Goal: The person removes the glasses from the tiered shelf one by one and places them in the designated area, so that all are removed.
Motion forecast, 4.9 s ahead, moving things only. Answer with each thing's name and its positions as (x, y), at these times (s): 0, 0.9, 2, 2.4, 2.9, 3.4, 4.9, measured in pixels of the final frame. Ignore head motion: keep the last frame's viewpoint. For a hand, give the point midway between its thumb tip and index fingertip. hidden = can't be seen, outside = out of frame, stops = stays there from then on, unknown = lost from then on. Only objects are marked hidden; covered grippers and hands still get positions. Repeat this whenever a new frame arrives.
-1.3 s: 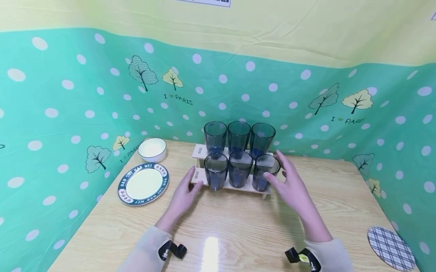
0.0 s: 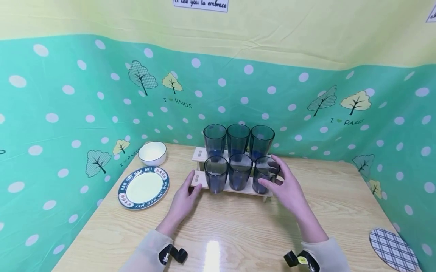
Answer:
dark gray glass: (264, 175) (281, 173) (289, 166) (287, 168) stops
right hand: (264, 167) (282, 164) (292, 157) (289, 160) (288, 160) (287, 161) (273, 155)

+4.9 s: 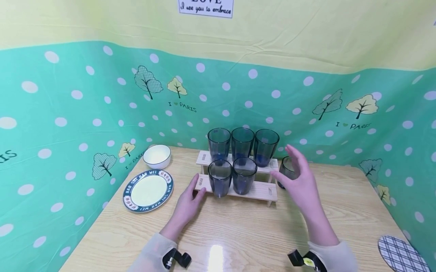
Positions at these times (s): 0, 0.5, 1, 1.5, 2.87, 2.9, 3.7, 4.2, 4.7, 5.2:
dark gray glass: (244, 176) (244, 176) (244, 176) (244, 176) (250, 177) (250, 177) (279, 185) (302, 189) (320, 185) (322, 182)
right hand: (277, 158) (256, 167) (245, 170) (242, 170) (248, 172) (249, 172) (278, 179) (303, 181) (323, 177) (326, 174)

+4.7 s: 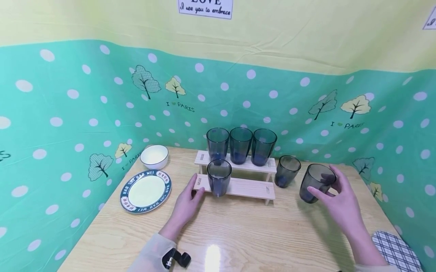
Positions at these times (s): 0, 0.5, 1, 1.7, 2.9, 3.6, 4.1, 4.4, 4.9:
dark gray glass: (317, 183) (319, 179) (315, 177) (311, 176) stops
right hand: (320, 175) (322, 172) (319, 170) (313, 169) (313, 164) (281, 164) (252, 169) (238, 169) (223, 171)

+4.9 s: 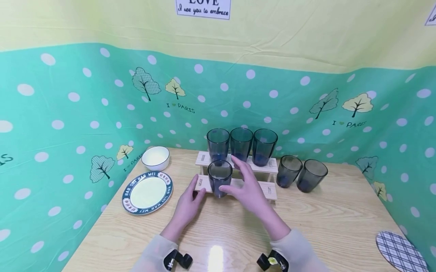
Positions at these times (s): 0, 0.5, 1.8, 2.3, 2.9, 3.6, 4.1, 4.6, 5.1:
dark gray glass: (220, 178) (220, 178) (220, 178) (227, 179) (251, 182) (289, 186) (317, 185) (336, 182) (342, 178)
right hand: (223, 171) (219, 171) (217, 172) (225, 173) (251, 176) (293, 178) (323, 178) (343, 174) (353, 169)

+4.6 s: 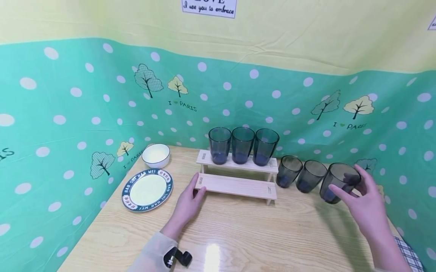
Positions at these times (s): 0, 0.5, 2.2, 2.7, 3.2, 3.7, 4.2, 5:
right hand: (343, 175) (353, 171) (343, 175) (348, 175) (349, 164) (322, 149) (289, 139) (266, 135)

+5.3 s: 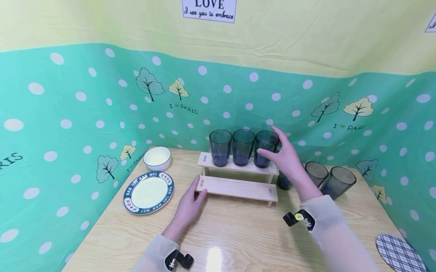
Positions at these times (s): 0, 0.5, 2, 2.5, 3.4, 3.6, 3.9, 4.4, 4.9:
dark gray glass: (266, 149) (265, 148) (276, 156) (286, 167) (295, 182) (296, 184) (295, 187) (294, 190) (294, 191)
right hand: (265, 137) (263, 138) (274, 145) (284, 154) (295, 171) (295, 174) (294, 178) (293, 182) (293, 184)

